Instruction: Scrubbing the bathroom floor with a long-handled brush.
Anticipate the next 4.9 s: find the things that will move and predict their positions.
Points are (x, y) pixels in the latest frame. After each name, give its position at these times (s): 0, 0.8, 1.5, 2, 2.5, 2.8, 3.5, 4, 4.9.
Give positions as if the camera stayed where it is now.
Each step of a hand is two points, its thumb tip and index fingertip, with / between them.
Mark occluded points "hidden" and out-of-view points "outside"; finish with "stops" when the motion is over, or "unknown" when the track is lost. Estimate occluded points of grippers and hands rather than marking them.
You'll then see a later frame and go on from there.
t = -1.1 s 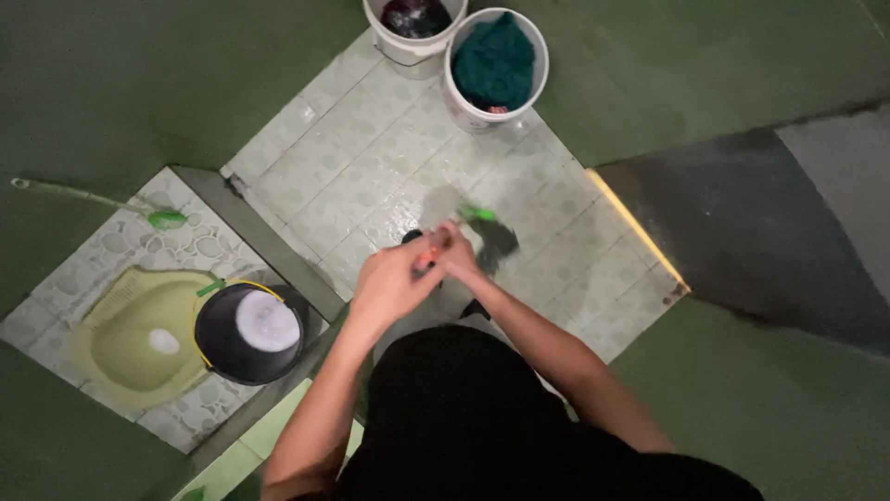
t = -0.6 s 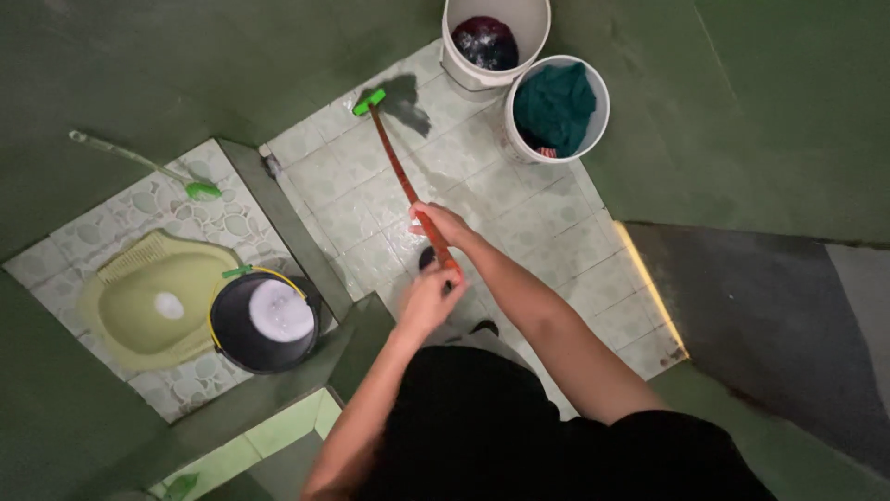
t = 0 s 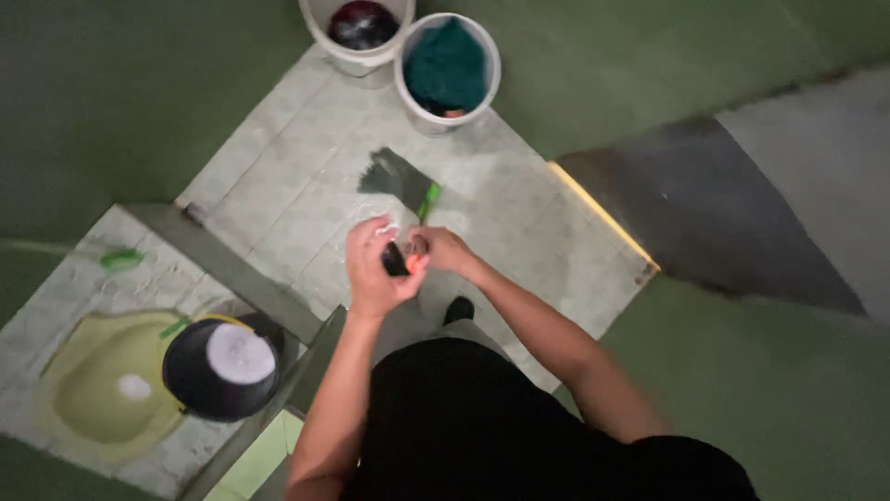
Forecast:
long-handled mop with green head: (419, 220) (550, 311) (327, 188) (362, 179) (544, 262) (597, 313) (444, 226) (308, 189) (596, 266)
left hand: (426, 256)/(396, 233) (512, 276)/(501, 275) (359, 280)/(355, 273) (389, 260)/(342, 239) (504, 256)/(485, 217) (541, 279)/(535, 279) (392, 269)/(375, 271) (376, 283)/(362, 282) (536, 283)/(530, 280)
right hand: (411, 252)/(413, 245) (498, 284)/(508, 286) (344, 214)/(343, 215) (360, 230)/(370, 219) (489, 264)/(498, 261) (537, 300)/(544, 296) (379, 251)/(387, 246) (331, 250)/(332, 238) (524, 276)/(528, 274)

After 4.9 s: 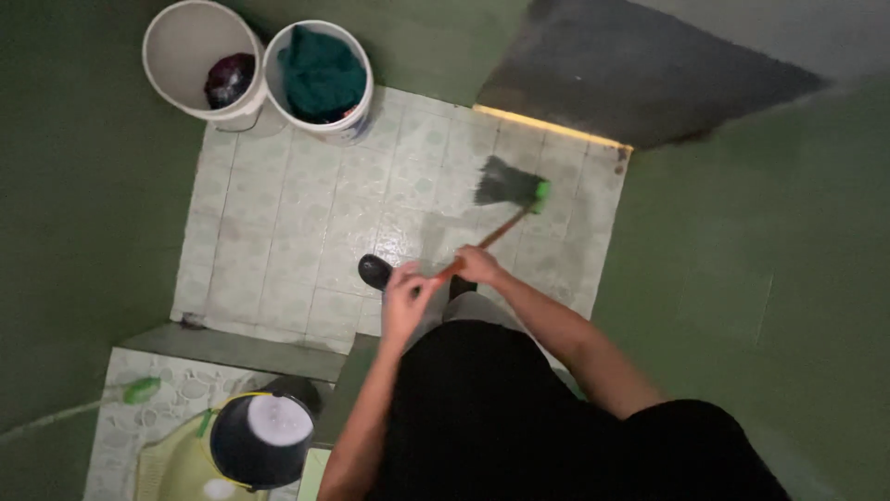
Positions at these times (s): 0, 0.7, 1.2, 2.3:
long-handled mop with green head: (501, 230) (475, 192) (366, 185) (570, 229)
left hand: (433, 283)/(428, 283) (407, 246)/(399, 242) (388, 284)/(382, 285) (535, 271)/(530, 272)
right hand: (452, 268)/(457, 263) (422, 221)/(429, 219) (366, 246)/(378, 239) (530, 259)/(538, 255)

